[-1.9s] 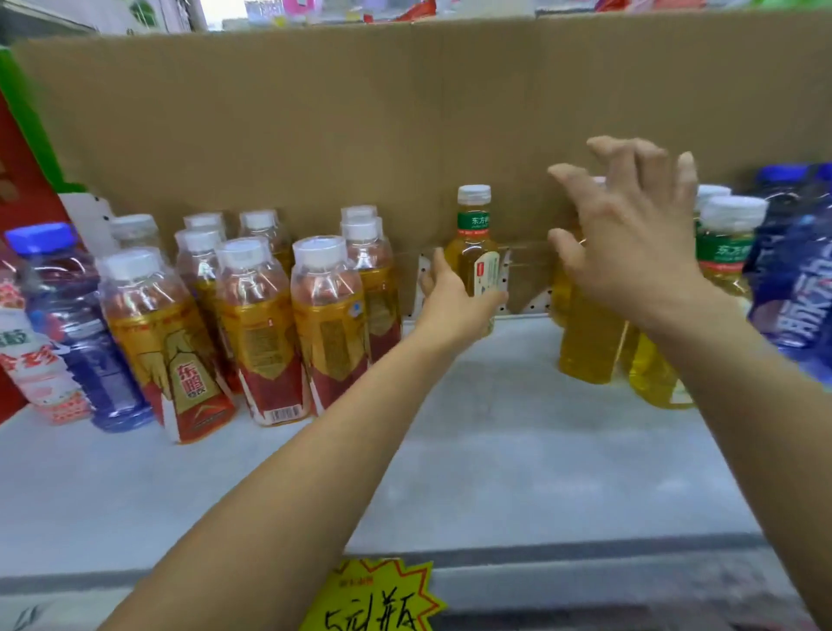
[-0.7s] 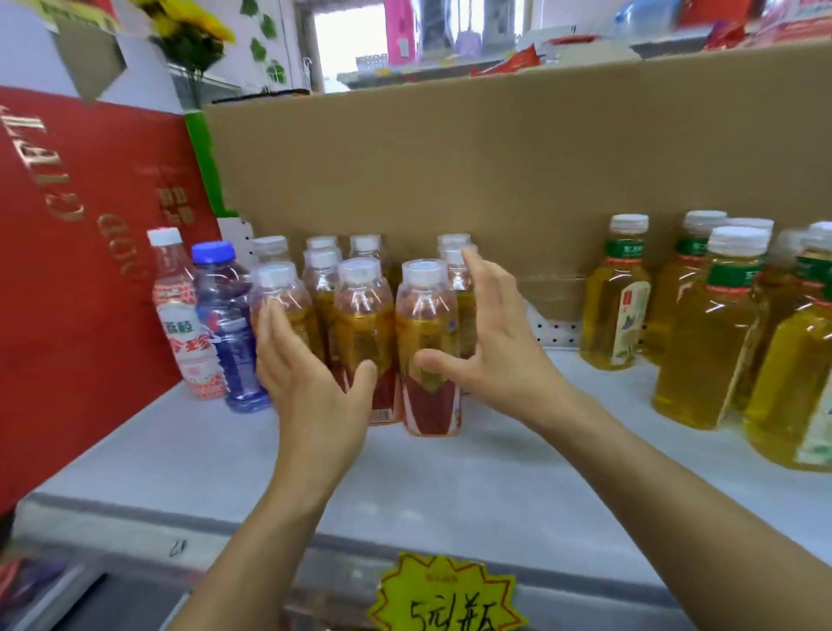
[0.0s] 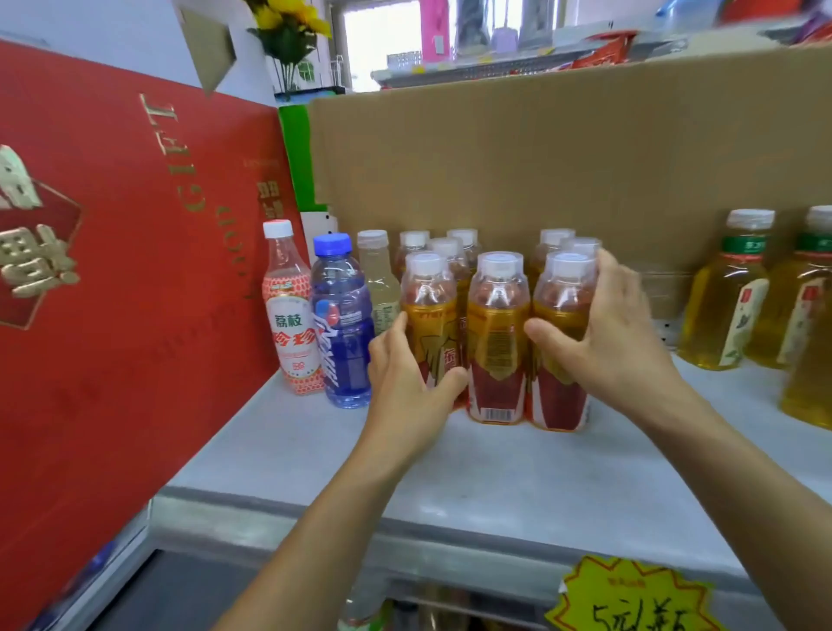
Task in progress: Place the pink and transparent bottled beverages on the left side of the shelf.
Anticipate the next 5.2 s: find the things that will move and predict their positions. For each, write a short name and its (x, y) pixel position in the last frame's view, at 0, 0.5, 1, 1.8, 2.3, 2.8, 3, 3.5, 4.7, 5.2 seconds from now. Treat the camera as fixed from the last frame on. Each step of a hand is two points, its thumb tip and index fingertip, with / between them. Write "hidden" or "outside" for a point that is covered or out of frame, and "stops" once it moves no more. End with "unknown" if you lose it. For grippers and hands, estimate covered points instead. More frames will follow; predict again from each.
pink lychee soda bottle: (293, 315) (293, 315) (283, 338) (365, 360) (656, 533) hidden hidden hidden hidden hidden
blue sports drink bottle: (343, 323) (343, 323) (352, 351) (481, 384) outside hidden hidden outside outside outside
left hand: (463, 359)/(405, 301) (296, 284)/(250, 284) (297, 306)/(282, 297) (405, 364)/(377, 325) (763, 552)/(637, 438) unknown
right hand: (527, 323)/(597, 244) (317, 274)/(336, 202) (326, 272)/(340, 268) (415, 366)/(462, 315) outside unknown

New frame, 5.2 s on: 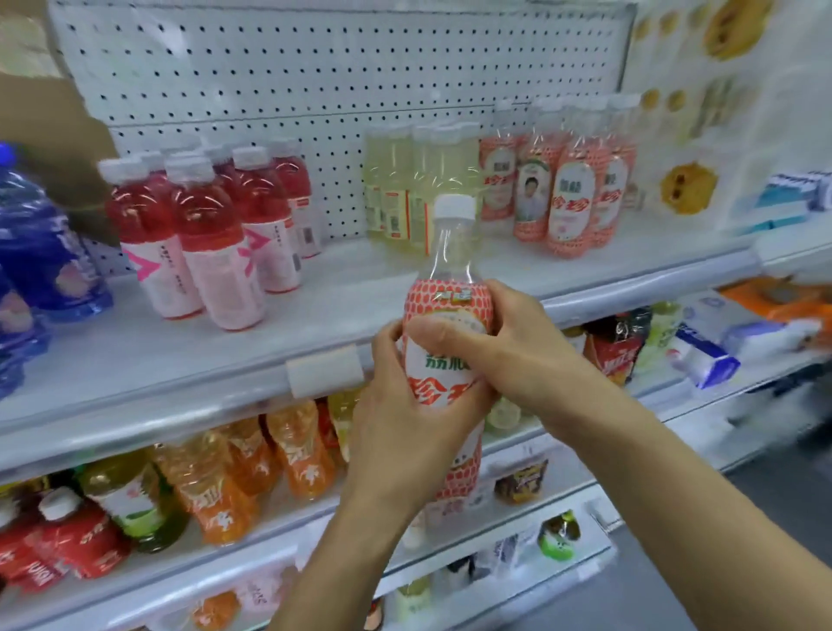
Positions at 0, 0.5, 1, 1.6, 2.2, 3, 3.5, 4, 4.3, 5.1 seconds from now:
pink lychee soda bottle: (449, 358) (648, 181) (645, 179) (633, 171) (680, 165) hidden hidden hidden hidden hidden
pink lychee soda bottle: (575, 185) (575, 185) (579, 187) (563, 174) (634, 164) hidden hidden hidden hidden hidden
left hand: (504, 377)/(431, 326) (597, 211)/(562, 188) (606, 226)/(514, 179) (576, 216)/(523, 182) (609, 304)/(582, 278) outside outside outside outside outside
right hand: (407, 329)/(427, 303) (623, 154)/(638, 144) (606, 192)/(649, 142) (598, 201)/(620, 167) (617, 286)/(601, 265) outside outside outside outside outside

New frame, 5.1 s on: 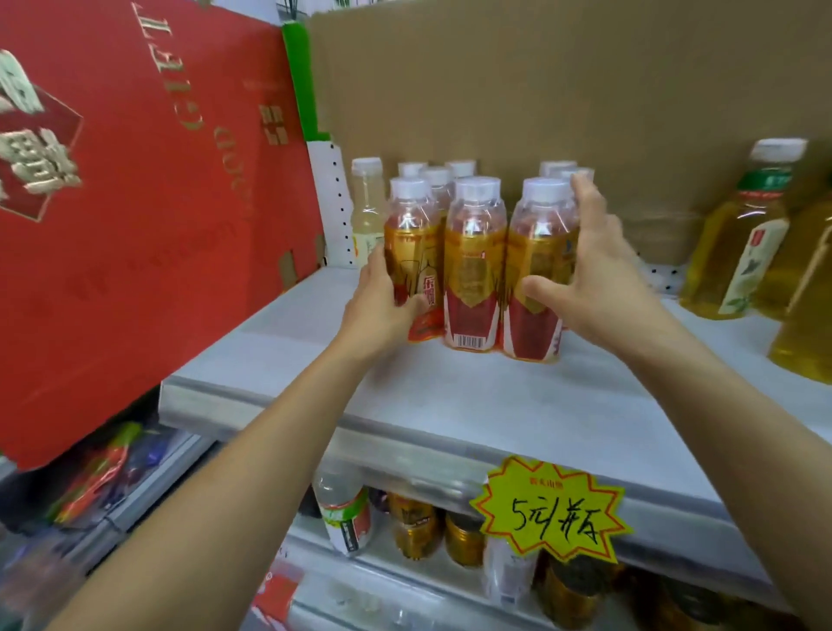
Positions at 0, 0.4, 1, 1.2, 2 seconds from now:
pale yellow C100 drink bottle: (369, 221) (370, 231) (319, 248) (306, 255) (473, 286)
gold and red energy drink bottle: (413, 260) (420, 267) (420, 267) (387, 259) (333, 260)
gold and red energy drink bottle: (474, 265) (474, 265) (474, 265) (435, 262) (388, 252)
gold and red energy drink bottle: (538, 271) (538, 271) (529, 273) (499, 267) hidden
left hand: (430, 292)/(397, 235) (389, 212)/(355, 202) (352, 253)/(328, 223) (342, 260)/(319, 229) (532, 292)/(506, 249)
right hand: (525, 280)/(574, 169) (501, 254)/(578, 157) (459, 306)/(527, 251) (441, 298)/(529, 255) (438, 375)/(516, 291)

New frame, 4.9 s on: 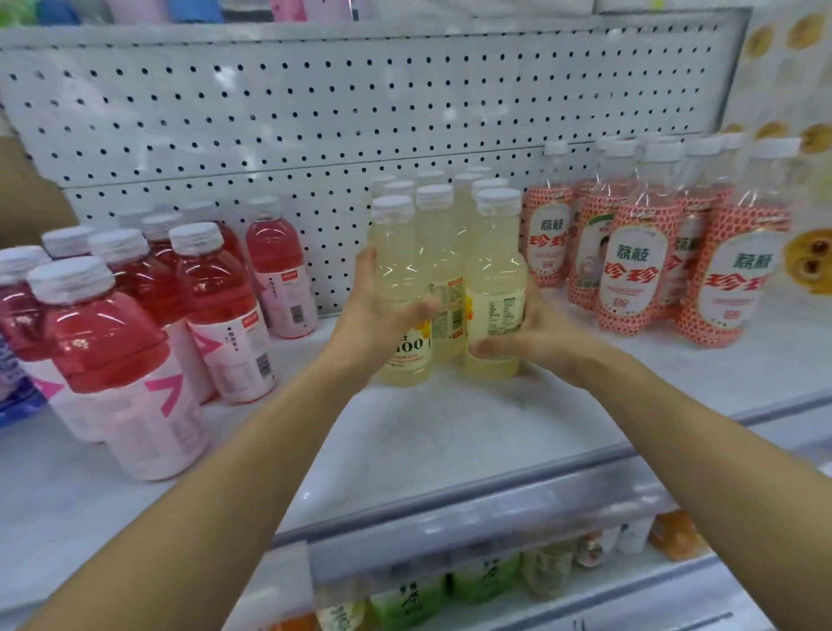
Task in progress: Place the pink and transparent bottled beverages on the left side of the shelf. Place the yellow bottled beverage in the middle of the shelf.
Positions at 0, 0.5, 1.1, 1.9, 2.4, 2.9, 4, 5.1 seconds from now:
pink lychee soda bottle: (738, 256) (738, 256) (738, 256) (794, 255) (810, 263) (771, 269) (667, 296) (804, 251)
pale yellow C100 drink bottle: (495, 286) (492, 260) (492, 260) (492, 260) (492, 260) (492, 260) hidden hidden
pink lychee soda bottle: (638, 250) (638, 250) (638, 250) (596, 270) (565, 282) (584, 307) (575, 319) (558, 326)
pink lychee soda bottle with portrait: (595, 232) (595, 232) (611, 235) (631, 239) (619, 255) (651, 275) (589, 197) (589, 197)
pink lychee soda bottle: (686, 241) (686, 241) (686, 241) (686, 241) (686, 241) (686, 241) (686, 241) (661, 241)
pink lychee soda bottle: hidden hidden outside outside outside outside outside (747, 220)
left hand: (441, 301)/(395, 246) (446, 291)/(364, 203) (777, 193)/(588, 178) (627, 189)/(651, 178) (599, 198)/(616, 180) (625, 209)/(659, 184) (687, 197)/(557, 146) (679, 234)/(630, 182)
right hand: (474, 357)/(489, 270) (486, 313)/(502, 244) (818, 193)/(765, 183) (775, 168)/(783, 134) (763, 177)/(783, 161) (718, 202)/(703, 194) (629, 318)/(592, 261) (693, 225)/(711, 181)

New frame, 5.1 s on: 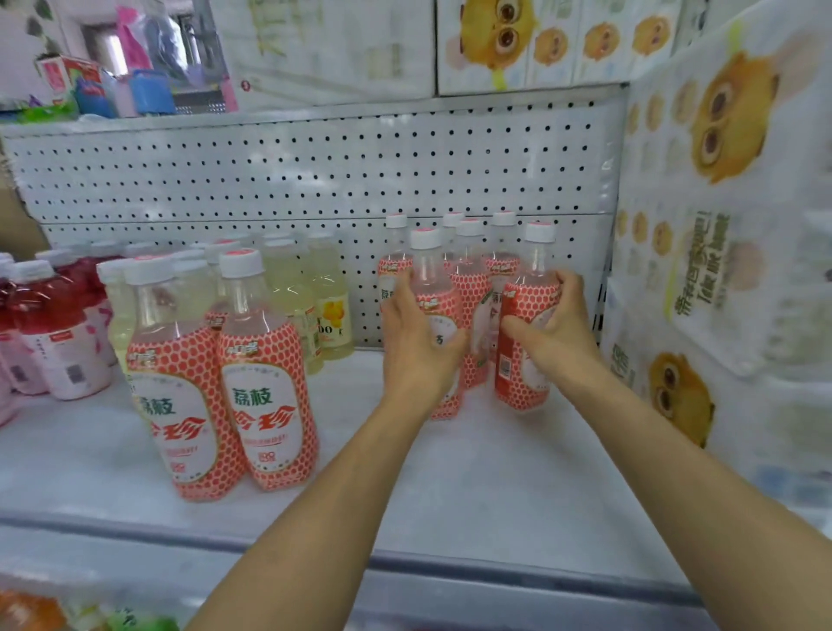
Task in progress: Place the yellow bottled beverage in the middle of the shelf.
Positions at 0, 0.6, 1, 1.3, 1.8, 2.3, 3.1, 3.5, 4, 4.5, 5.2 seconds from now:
pink lychee soda bottle: (433, 332) (344, 326) stops
pink lychee soda bottle: (529, 325) (566, 323) (558, 318) (549, 304) (545, 298) (533, 296) (515, 270) stops
pink lychee soda bottle: (468, 310) (467, 310) (457, 310) (426, 312) (447, 317) (425, 329) (530, 333) (530, 333) (530, 333) (530, 333) (448, 320)
pink lychee soda bottle: (451, 254) (451, 254) (451, 254) (451, 254) (451, 254) (451, 254) (451, 254) (438, 292) (436, 298) (440, 266) (440, 266)
left hand: (467, 327)/(406, 265) (498, 328)/(425, 262) (482, 340)/(448, 299) (454, 337)/(411, 305) (477, 350)/(440, 308) (456, 363)/(420, 318) (439, 140)/(436, 132) (401, 231)/(401, 212) (401, 230)/(391, 212) (446, 198)/(447, 167) (487, 351)/(446, 307)
right hand: (503, 319)/(546, 273) (539, 317)/(587, 270) (521, 358)/(568, 313) (514, 338)/(571, 299) (518, 336)/(558, 303) (506, 333)/(548, 301) (493, 227)/(519, 204) (418, 232)/(433, 221) (432, 231)/(426, 221) (456, 197)/(475, 182) (445, 243)/(459, 243)

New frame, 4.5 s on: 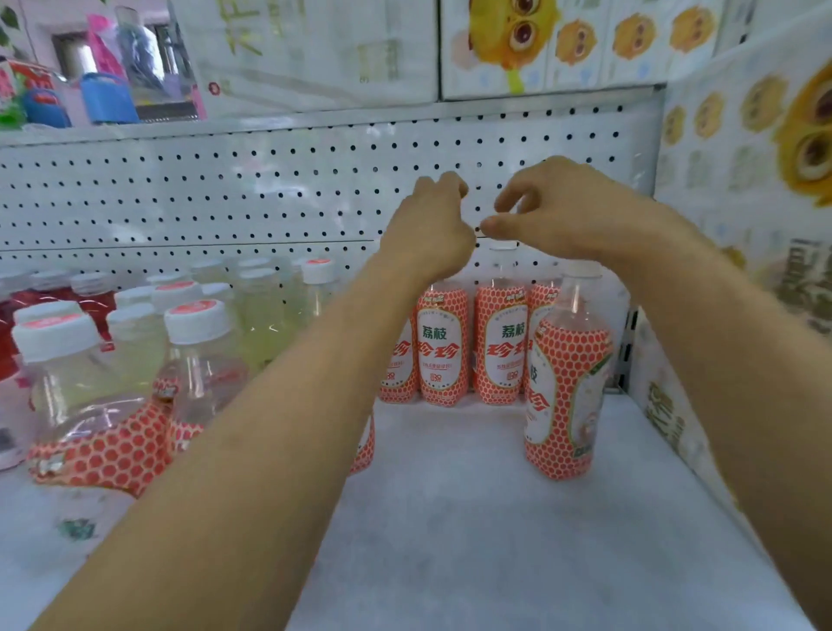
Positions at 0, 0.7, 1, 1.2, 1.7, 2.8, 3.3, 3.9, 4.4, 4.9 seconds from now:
pink lychee soda bottle: (208, 390) (208, 390) (208, 390) (208, 390) (208, 390) (208, 390) (208, 390) (258, 452) (555, 423) (611, 402)
pink lychee soda bottle: (91, 442) (91, 442) (91, 442) (91, 442) (91, 442) (91, 442) (91, 442) (151, 463) (88, 479) (81, 492)
pink lychee soda bottle: (325, 293) (325, 293) (325, 293) (325, 293) (325, 293) (325, 293) (325, 293) (325, 293) (325, 293) (359, 355)
pink lychee soda bottle: (542, 302) (542, 302) (542, 302) (542, 302) (542, 302) (517, 355) (512, 350) stops
pink lychee soda bottle: (567, 380) (466, 370) (429, 362) (429, 362) (434, 357) stops
left hand: (458, 221)/(458, 184) (512, 403)/(460, 349) (470, 385)/(417, 344) (470, 383)/(416, 341) (466, 414)/(417, 348) (471, 414)/(416, 357) (452, 442)/(425, 383) (199, 535)/(51, 474) (127, 550)/outside (391, 419)/(332, 365)
right hand: (474, 221)/(493, 201) (462, 278)/(478, 276) (501, 289)/(498, 229) (498, 275)/(492, 228) (502, 253)/(508, 210) (492, 417)/(523, 363) (441, 316)/(446, 303) (187, 558)/(262, 436) (503, 462)/(571, 422) (436, 412)/(477, 332)

